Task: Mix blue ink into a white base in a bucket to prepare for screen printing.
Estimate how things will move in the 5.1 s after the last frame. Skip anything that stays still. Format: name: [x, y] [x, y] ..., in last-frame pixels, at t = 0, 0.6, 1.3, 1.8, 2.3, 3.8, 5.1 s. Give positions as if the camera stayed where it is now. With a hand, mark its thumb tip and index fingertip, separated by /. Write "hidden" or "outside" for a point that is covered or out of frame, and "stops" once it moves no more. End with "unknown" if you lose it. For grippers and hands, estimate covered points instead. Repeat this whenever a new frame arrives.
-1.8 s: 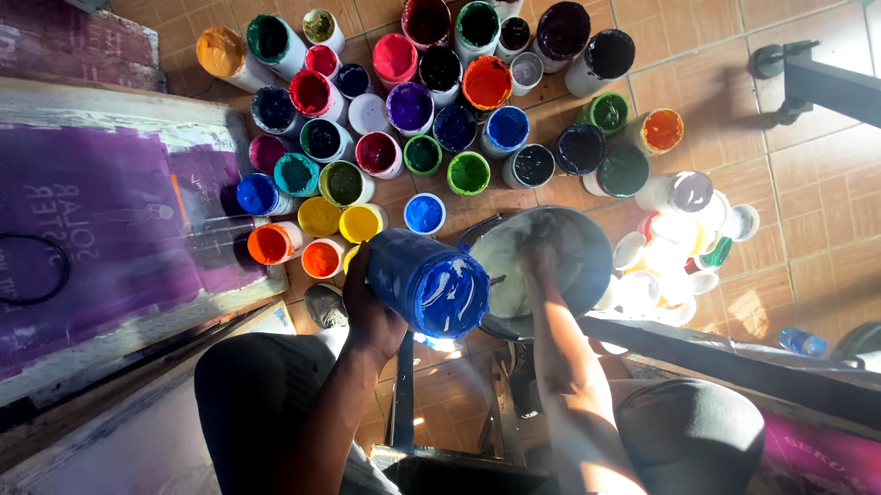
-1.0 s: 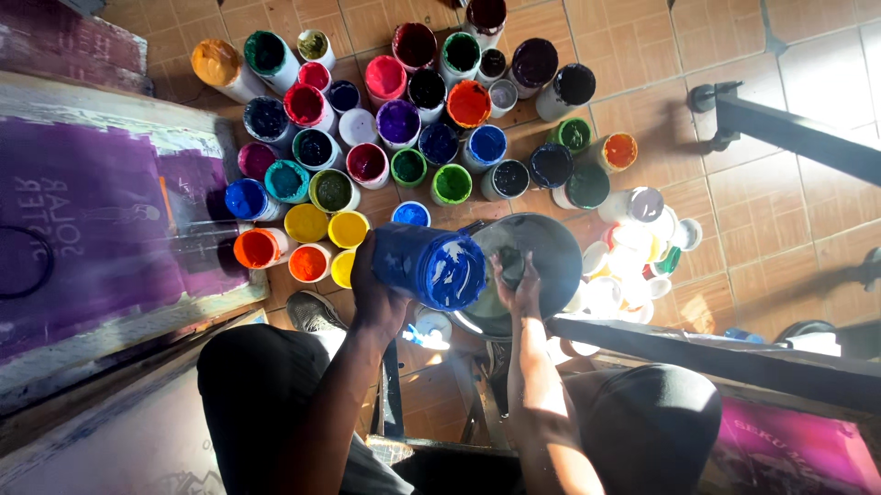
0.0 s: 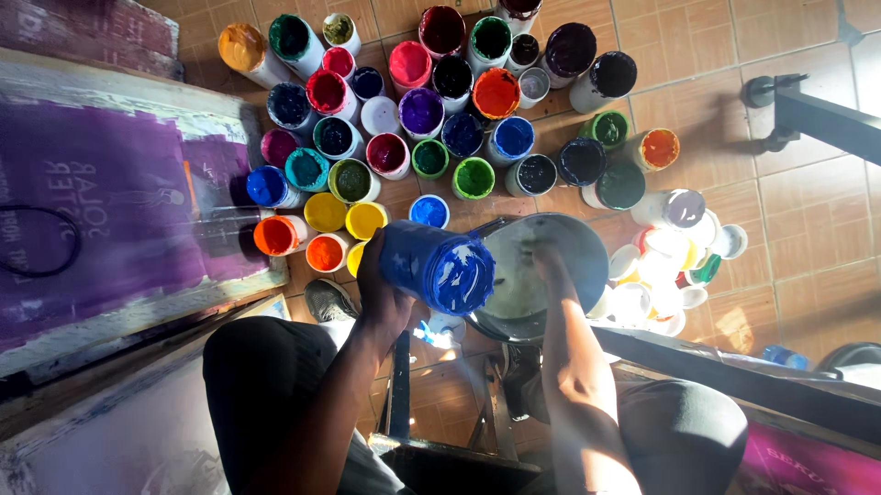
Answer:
blue ink jar: [436, 268] [425, 274] [426, 278] [419, 270] [401, 269] [337, 343] [355, 321]
left hand: [385, 228]/[396, 221] [372, 230]/[405, 229] [364, 237]/[393, 238] [349, 235]/[386, 235] [326, 248]/[371, 243] [259, 322]/[290, 315] [278, 295]/[306, 291]
right hand: [523, 245]/[528, 245] [536, 238]/[526, 233] [541, 257]/[547, 253] [561, 252]/[550, 256] [552, 237]/[548, 251] [488, 255]/[498, 261] [448, 323]/[451, 301]

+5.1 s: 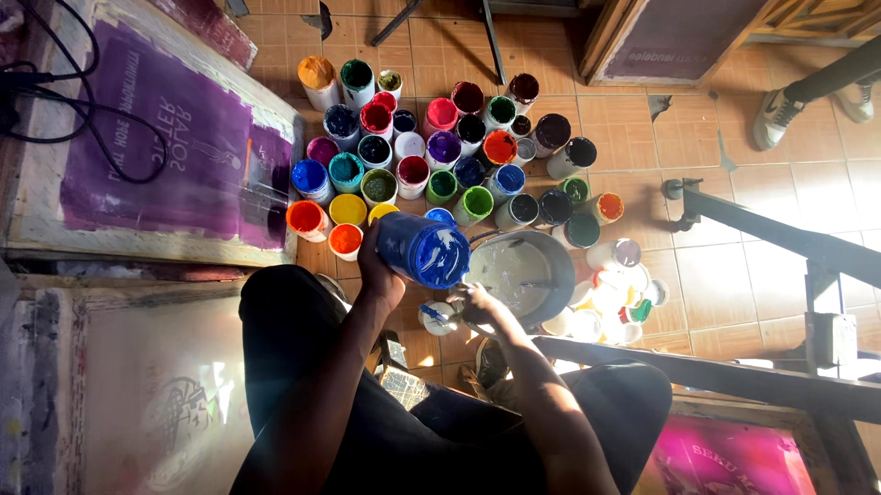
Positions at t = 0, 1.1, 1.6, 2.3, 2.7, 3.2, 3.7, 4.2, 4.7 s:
blue ink jar: [421, 250] [391, 205] [392, 214] [404, 203] [411, 215] [415, 217] stops
white spray bottle with blue nozzle: [439, 318] [508, 285] [486, 278] [489, 289] [487, 286] [497, 285] [500, 276] [491, 280] [497, 274]
left hand: [374, 215]/[388, 223] [339, 179]/[361, 184] [352, 181]/[360, 182] [362, 171]/[368, 172] [373, 173]/[372, 173] [382, 173]/[380, 178] stops
right hand: [448, 318]/[450, 302] [485, 307]/[496, 276] [472, 269]/[481, 232] [460, 274]/[462, 252] [457, 260]/[461, 249] [462, 266]/[464, 238] [470, 253]/[469, 238] [465, 261]/[465, 251] [467, 252]/[468, 239]

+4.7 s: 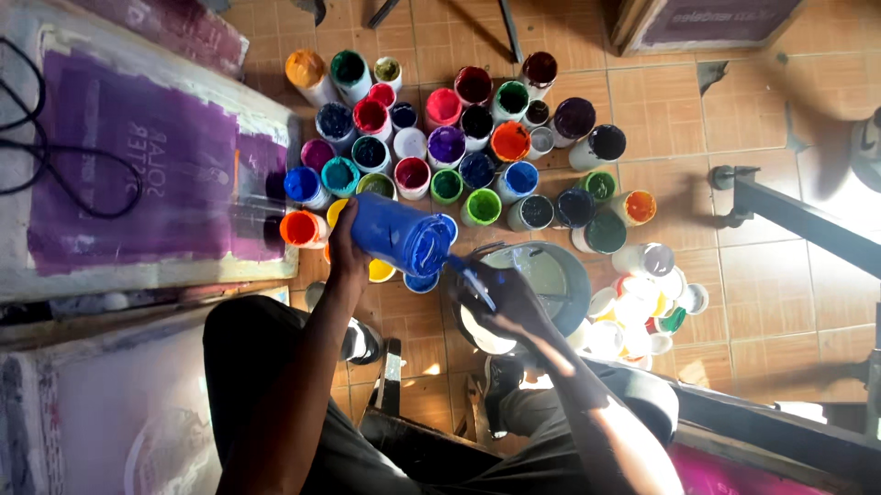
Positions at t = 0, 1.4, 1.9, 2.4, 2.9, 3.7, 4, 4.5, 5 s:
white spray bottle with blue nozzle: [486, 312] [484, 316] [481, 314] [482, 321] [477, 318] [473, 324] [469, 329] [488, 325] [479, 318]
left hand: [353, 195]/[355, 198] [361, 197]/[363, 206] [362, 197]/[364, 208] [369, 201]/[364, 208] [368, 199]/[369, 206] stops
right hand: [450, 289]/[453, 271] [452, 297]/[452, 276] [451, 296]/[450, 279] [440, 308]/[447, 274] [445, 302]/[448, 291] [446, 311]/[449, 297] [448, 319]/[452, 305] [447, 306]/[447, 276] [446, 296]/[448, 286]

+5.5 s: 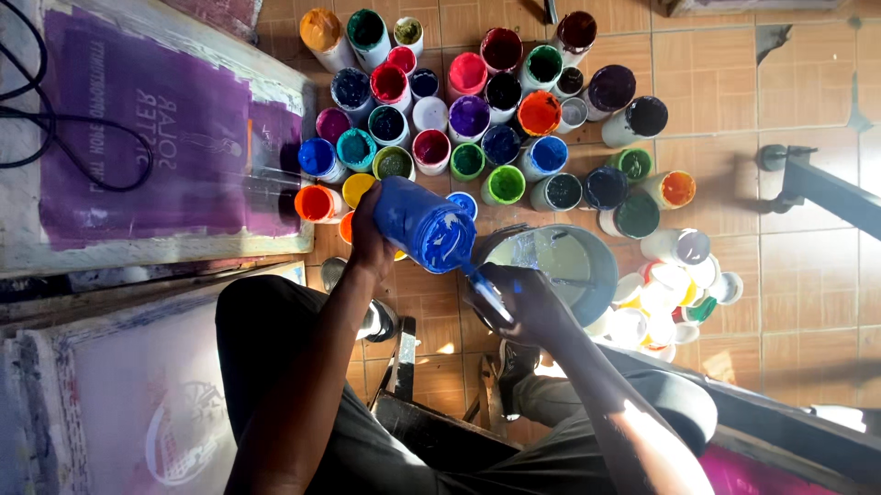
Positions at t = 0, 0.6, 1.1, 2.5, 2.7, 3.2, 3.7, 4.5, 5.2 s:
blue ink jar: [423, 224] [427, 225] [427, 225] [422, 225] [422, 229] [394, 221] [428, 215] stops
left hand: [381, 174]/[389, 181] [386, 179]/[393, 182] [385, 176]/[395, 181] [390, 177]/[404, 190] [394, 182]/[411, 193] [369, 177]/[401, 183] [381, 185]/[399, 183] [394, 179]/[411, 191] [395, 180]/[414, 201]
right hand: [475, 292]/[473, 273] [468, 298]/[469, 279] [471, 295]/[473, 277] [476, 301]/[482, 282] [460, 300]/[462, 293] [479, 289]/[485, 286] [485, 285]/[481, 253] [470, 288]/[477, 282] [474, 280]/[480, 270]

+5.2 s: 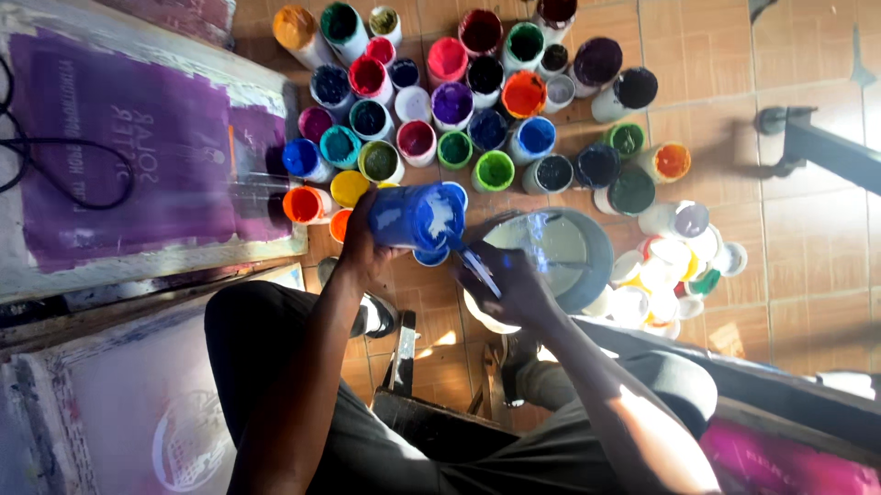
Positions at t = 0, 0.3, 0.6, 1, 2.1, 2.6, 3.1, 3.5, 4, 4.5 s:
blue ink jar: [416, 217] [415, 221] [417, 220] [419, 228] [373, 203] [396, 204] [415, 207] [435, 200] [440, 208] [445, 232]
white spray bottle with blue nozzle: [490, 294] [496, 297] [499, 295] [492, 305] [431, 312] [434, 302] [438, 292] stops
long thin stirring stick: [564, 264] [564, 264] [564, 264] [564, 264] [564, 264] [564, 264] [564, 264] [556, 262] [549, 282] [608, 317]
left hand: [375, 180]/[397, 200] [374, 180]/[396, 198] [375, 183]/[395, 202] [379, 184]/[398, 203] [328, 183]/[359, 172] [338, 186]/[372, 171] [359, 184]/[383, 178] [380, 174]/[407, 171] [374, 180]/[409, 185] [392, 204]/[428, 205]
right hand: [458, 277]/[464, 266] [464, 278]/[468, 267] [464, 274]/[465, 260] [456, 281]/[461, 269] [412, 298]/[410, 282] [421, 309]/[422, 288] [564, 247]/[576, 247] [573, 280]/[566, 270] [593, 293]/[592, 285] [694, 288]/[678, 279]

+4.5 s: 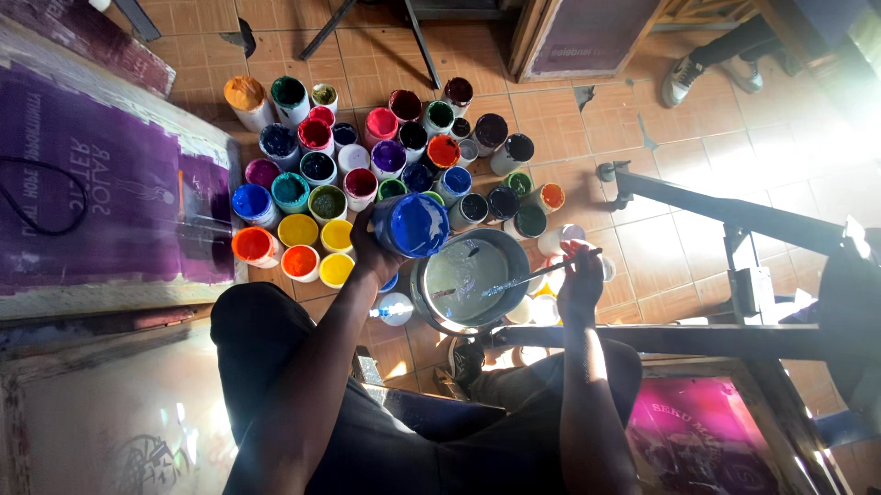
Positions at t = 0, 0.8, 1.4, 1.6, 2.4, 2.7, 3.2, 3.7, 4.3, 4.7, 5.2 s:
blue ink jar: [410, 226] [440, 268] [440, 286] [445, 293] [451, 301] [459, 311] [460, 310] [446, 304] stops
long thin stirring stick: [537, 275] [568, 282] [509, 311] [522, 305] [508, 339] [520, 309] [524, 321] [517, 330] [518, 340] [512, 329] [511, 320]
left hand: [370, 201]/[393, 208] [406, 239]/[420, 251] [406, 253]/[427, 268] [410, 263]/[430, 273] [416, 268]/[433, 287] [426, 278]/[453, 299] [426, 277]/[445, 297] [415, 274]/[431, 290] stops
right hand: [585, 248]/[574, 245] [622, 253]/[616, 258] [525, 282]/[497, 318] [528, 281]/[504, 318] [525, 305]/[512, 344] [536, 270]/[518, 310] [530, 287]/[520, 328] [516, 302]/[507, 337] [515, 298]/[511, 335] [507, 307]/[499, 341] [540, 279]/[527, 312]

